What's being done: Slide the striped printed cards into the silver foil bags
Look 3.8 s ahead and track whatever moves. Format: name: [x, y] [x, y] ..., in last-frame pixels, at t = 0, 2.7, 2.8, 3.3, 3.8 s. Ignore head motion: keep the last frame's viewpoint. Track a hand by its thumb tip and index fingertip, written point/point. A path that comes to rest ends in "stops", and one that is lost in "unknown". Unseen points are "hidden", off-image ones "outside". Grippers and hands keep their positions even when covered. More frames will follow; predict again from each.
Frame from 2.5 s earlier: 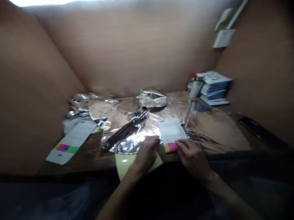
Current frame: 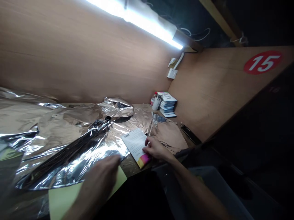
silver foil balloon: [168, 133] [170, 153] [167, 149] [173, 140] [166, 129]
right hand: [144, 149]/[146, 146] [187, 170]/[183, 142] [185, 170]/[181, 147] [201, 133]/[193, 140] unknown

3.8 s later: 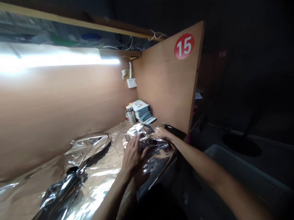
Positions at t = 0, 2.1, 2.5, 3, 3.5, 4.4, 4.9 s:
silver foil balloon: [145, 144] [119, 151] [118, 158] [116, 173] outside [76, 187] [99, 165]
left hand: [140, 145]/[135, 135] [121, 157]/[113, 151] [102, 208]/[95, 190] [161, 190]/[144, 169] outside/[149, 208] outside outside/[74, 200]

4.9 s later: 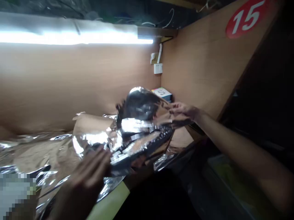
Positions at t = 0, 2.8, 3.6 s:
silver foil balloon: [133, 133] [161, 159] [158, 156]
left hand: [106, 168]/[115, 153] [161, 158]/[162, 154] [141, 143]/[139, 148]
right hand: [169, 112]/[166, 111] [175, 131]/[174, 125] [171, 125]/[171, 124]

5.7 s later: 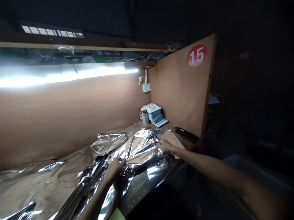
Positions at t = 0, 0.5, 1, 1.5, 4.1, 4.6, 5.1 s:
silver foil balloon: [142, 150] [141, 167] [137, 162] [140, 176] hidden outside [128, 195]
striped printed card sleeve: hidden hidden hidden hidden outside outside [108, 201]
left hand: [129, 157]/[126, 161] [136, 188]/[146, 174] [125, 173]/[123, 180] [130, 198]/[136, 191] outside outside outside/[102, 209]
right hand: [155, 146]/[159, 149] [164, 180]/[163, 169] [159, 159]/[158, 158] [166, 172]/[163, 173] unknown

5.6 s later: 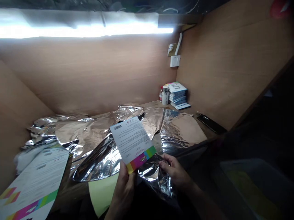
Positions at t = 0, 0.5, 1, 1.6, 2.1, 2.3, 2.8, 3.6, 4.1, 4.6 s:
silver foil balloon: [155, 174] [156, 189] [144, 184] [141, 174] hidden hidden hidden hidden hidden hidden
striped printed card sleeve: [133, 144] [122, 163] [119, 158] [130, 154] [144, 142] [149, 145] [149, 152] [147, 146] [146, 145] [144, 136]
left hand: [138, 166]/[133, 156] [106, 177]/[126, 153] [104, 161]/[127, 142] [118, 154]/[140, 142] [139, 142]/[148, 137] [147, 132]/[145, 125] [156, 137]/[154, 128] [148, 156]/[144, 166] [146, 151]/[148, 156] [107, 169]/[111, 158]
right hand: [159, 161]/[161, 165] [155, 173]/[159, 172] [145, 214]/[140, 180] [151, 181]/[142, 174] [150, 166]/[152, 168] [148, 164]/[149, 161] [159, 176]/[154, 158] [156, 155]/[157, 153] [155, 160]/[151, 153] [136, 175]/[127, 171]

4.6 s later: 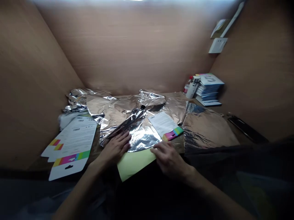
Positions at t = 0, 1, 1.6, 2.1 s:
yellow sticker sheet: [136, 163] [138, 161] [140, 158] [140, 158]
left hand: [129, 145]/[132, 136] [130, 136]/[129, 125] stops
right hand: [158, 157]/[149, 152] [152, 152]/[148, 154] [162, 125]/[164, 128] [165, 128]/[166, 128]

